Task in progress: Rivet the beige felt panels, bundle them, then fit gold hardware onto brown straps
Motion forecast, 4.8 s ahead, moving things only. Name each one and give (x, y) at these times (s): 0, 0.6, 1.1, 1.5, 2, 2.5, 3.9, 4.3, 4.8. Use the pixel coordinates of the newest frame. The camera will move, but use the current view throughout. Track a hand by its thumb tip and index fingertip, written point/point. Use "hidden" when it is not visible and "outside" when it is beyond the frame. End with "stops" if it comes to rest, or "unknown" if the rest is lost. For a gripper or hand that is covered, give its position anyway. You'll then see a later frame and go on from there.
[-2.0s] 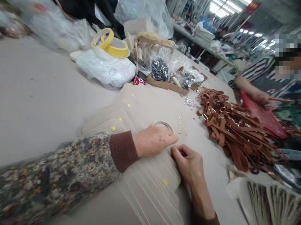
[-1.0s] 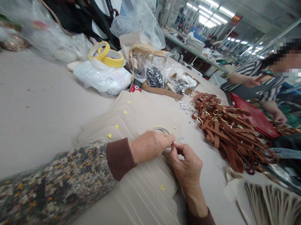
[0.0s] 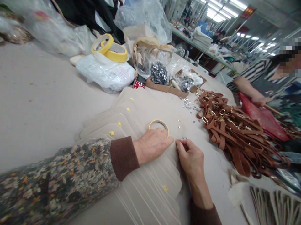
thin yellow tape roll: (159, 129) (159, 130) (164, 129) (163, 132) (166, 135) (159, 129) (159, 128) (164, 129) (163, 133)
left hand: (166, 142)/(165, 145) (166, 142)/(164, 145) (172, 141)/(179, 136) (175, 146)/(177, 140) (175, 142)/(174, 145) (167, 140)/(167, 142) (166, 140)/(167, 142) (170, 141)/(170, 142) (175, 145)/(180, 137)
right hand: (178, 141)/(177, 143) (178, 142)/(176, 142) (179, 146)/(177, 146) (178, 145)/(174, 144) (181, 140)/(179, 144) (182, 138)/(180, 140) (174, 146)/(171, 145) (172, 150)/(172, 155) (178, 146)/(176, 143)

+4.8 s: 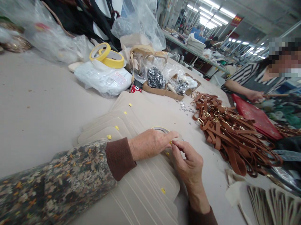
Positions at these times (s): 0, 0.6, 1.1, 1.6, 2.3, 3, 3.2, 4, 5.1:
thin yellow tape roll: (160, 135) (160, 134) (154, 128) (154, 128) (153, 126) (151, 124) (161, 124) (164, 126) (167, 132)
left hand: (172, 146)/(177, 138) (170, 143)/(170, 144) (162, 137)/(162, 140) (162, 138)/(162, 142) (158, 135)/(161, 138) (156, 135)/(157, 138) (172, 131)/(175, 133) (169, 137)/(177, 132) (174, 138)/(174, 143)
right hand: (175, 147)/(172, 144) (174, 144)/(173, 145) (178, 136)/(177, 139) (175, 136)/(178, 137) (170, 145)/(169, 150) (176, 137)/(175, 137) (177, 136)/(176, 138) (175, 140)/(173, 136) (179, 135)/(178, 140)

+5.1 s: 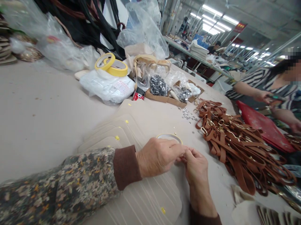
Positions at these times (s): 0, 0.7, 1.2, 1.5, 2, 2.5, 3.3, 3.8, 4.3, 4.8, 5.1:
thin yellow tape roll: (169, 143) (158, 135) (156, 134) (159, 133) (163, 135) (160, 136) (157, 132) (155, 132) (156, 128) (162, 133) (161, 133)
left hand: (176, 151)/(176, 155) (166, 146)/(165, 150) (163, 145)/(163, 149) (164, 144)/(167, 146) (171, 146)/(178, 138) (168, 145)/(169, 147) (165, 144)/(164, 147) (165, 143)/(164, 146) (164, 136)/(164, 138) (167, 142)/(173, 141) (170, 143)/(175, 137)
right hand: (181, 146)/(180, 151) (171, 148)/(171, 153) (173, 152)/(172, 154) (171, 152)/(169, 154) (177, 149)/(176, 143) (177, 148)/(174, 147) (175, 139)/(175, 143) (176, 142)/(175, 144) (171, 149)/(171, 156) (178, 142)/(176, 141) (175, 145)/(173, 141)

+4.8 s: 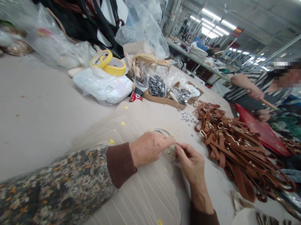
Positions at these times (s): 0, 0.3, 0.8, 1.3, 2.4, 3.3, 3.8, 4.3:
left hand: (166, 147)/(172, 145) (169, 148)/(174, 141) (165, 147)/(166, 149) (163, 146)/(162, 149) (161, 146)/(164, 149) (168, 150)/(168, 150) (164, 146)/(164, 149) (164, 147)/(163, 150)
right hand: (177, 147)/(175, 145) (175, 150)/(172, 146) (173, 150)/(171, 149) (170, 151)/(171, 156) (169, 153)/(167, 158) (175, 152)/(172, 152) (176, 144)/(176, 149) (173, 144)/(173, 145)

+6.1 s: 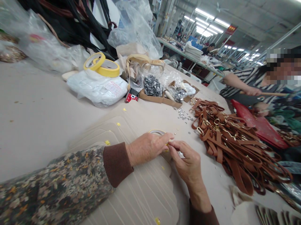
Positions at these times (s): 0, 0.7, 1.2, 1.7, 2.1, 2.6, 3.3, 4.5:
left hand: (167, 147)/(172, 139) (169, 140)/(170, 145) (163, 141)/(163, 142) (163, 145)/(163, 147) (162, 145)/(163, 147) (165, 146)/(164, 147) (166, 146)/(171, 146) (171, 147)/(170, 146)
right hand: (172, 147)/(168, 145) (176, 142)/(175, 146) (177, 143)/(177, 145) (170, 154)/(172, 157) (170, 153)/(170, 156) (174, 157)/(173, 159) (171, 160)/(170, 161) (176, 148)/(173, 148)

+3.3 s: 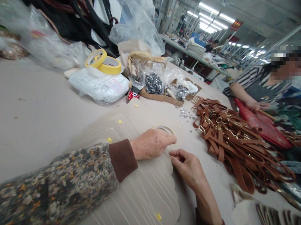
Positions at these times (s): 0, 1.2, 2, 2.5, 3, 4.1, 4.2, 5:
thin yellow tape roll: (163, 134) (162, 136) (160, 133) (156, 132) stops
left hand: (167, 144)/(172, 145) (172, 145)/(172, 144) (168, 142)/(168, 146) (163, 142)/(163, 145) (161, 141)/(163, 144) (162, 141)/(163, 144) (162, 141)/(163, 144) (164, 139)/(165, 142)
right hand: (172, 158)/(171, 159) (178, 147)/(175, 146) (182, 140)/(182, 143) (175, 141)/(176, 144) (178, 142)/(178, 147) (175, 141)/(177, 146) (176, 140)/(180, 141) (173, 149)/(172, 153)

